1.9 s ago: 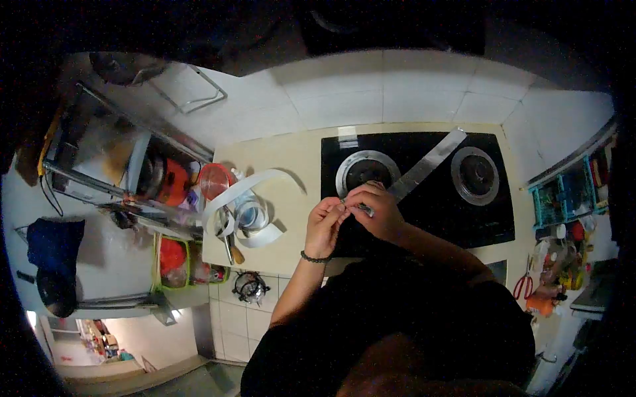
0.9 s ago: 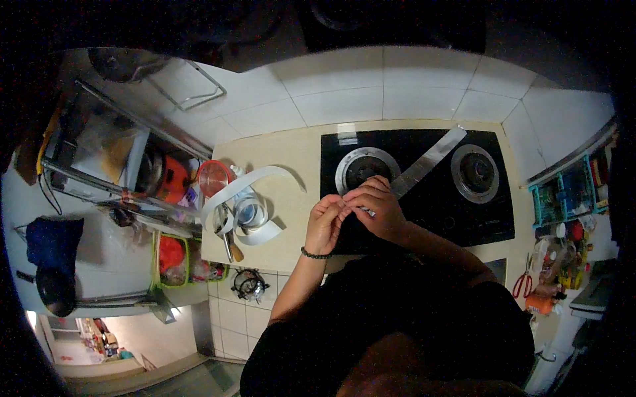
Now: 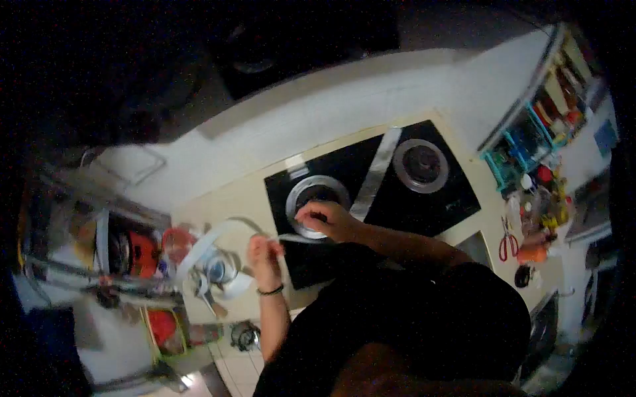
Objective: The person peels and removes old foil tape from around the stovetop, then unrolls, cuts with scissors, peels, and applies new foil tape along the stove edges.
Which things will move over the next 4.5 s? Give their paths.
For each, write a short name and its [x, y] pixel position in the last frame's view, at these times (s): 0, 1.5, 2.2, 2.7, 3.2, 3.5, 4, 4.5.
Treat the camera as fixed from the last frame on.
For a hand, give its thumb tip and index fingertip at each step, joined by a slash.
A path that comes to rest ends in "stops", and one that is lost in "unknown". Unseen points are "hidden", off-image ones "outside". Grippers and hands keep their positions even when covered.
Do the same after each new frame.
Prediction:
foil tape strip with white backing: [366, 198] [346, 283] [318, 279] [318, 266] [318, 265] [319, 265] [319, 264] [313, 267]
left hand: [260, 239]/[265, 241] [314, 258]/[315, 244] [296, 257]/[300, 255] [289, 249]/[295, 247] [291, 250]/[295, 247] [290, 249]/[294, 247] [295, 249]/[299, 246] [288, 245]/[292, 243]
right hand: [307, 222]/[304, 216] [320, 243]/[312, 238] [304, 257]/[306, 247] [300, 245]/[301, 239] [298, 244]/[299, 242] [299, 246]/[300, 242] [299, 241]/[300, 236] [300, 244]/[290, 234]

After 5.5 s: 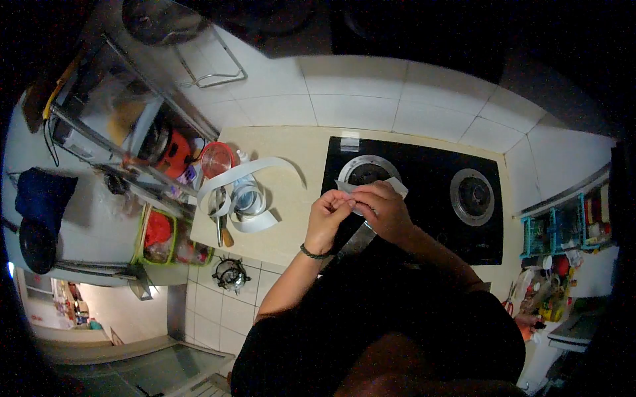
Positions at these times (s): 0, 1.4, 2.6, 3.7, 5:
foil tape strip with white backing: [364, 234] [365, 235] [363, 234] [384, 183] [372, 194]
left hand: [352, 201]/[352, 200] [346, 212]/[351, 200] [353, 206]/[354, 205] [349, 203]/[349, 204] [265, 207]/[270, 197]
right hand: [360, 205]/[358, 197] [368, 204]/[362, 197] [361, 203]/[361, 198] [364, 201]/[365, 200] [443, 181]/[440, 185]

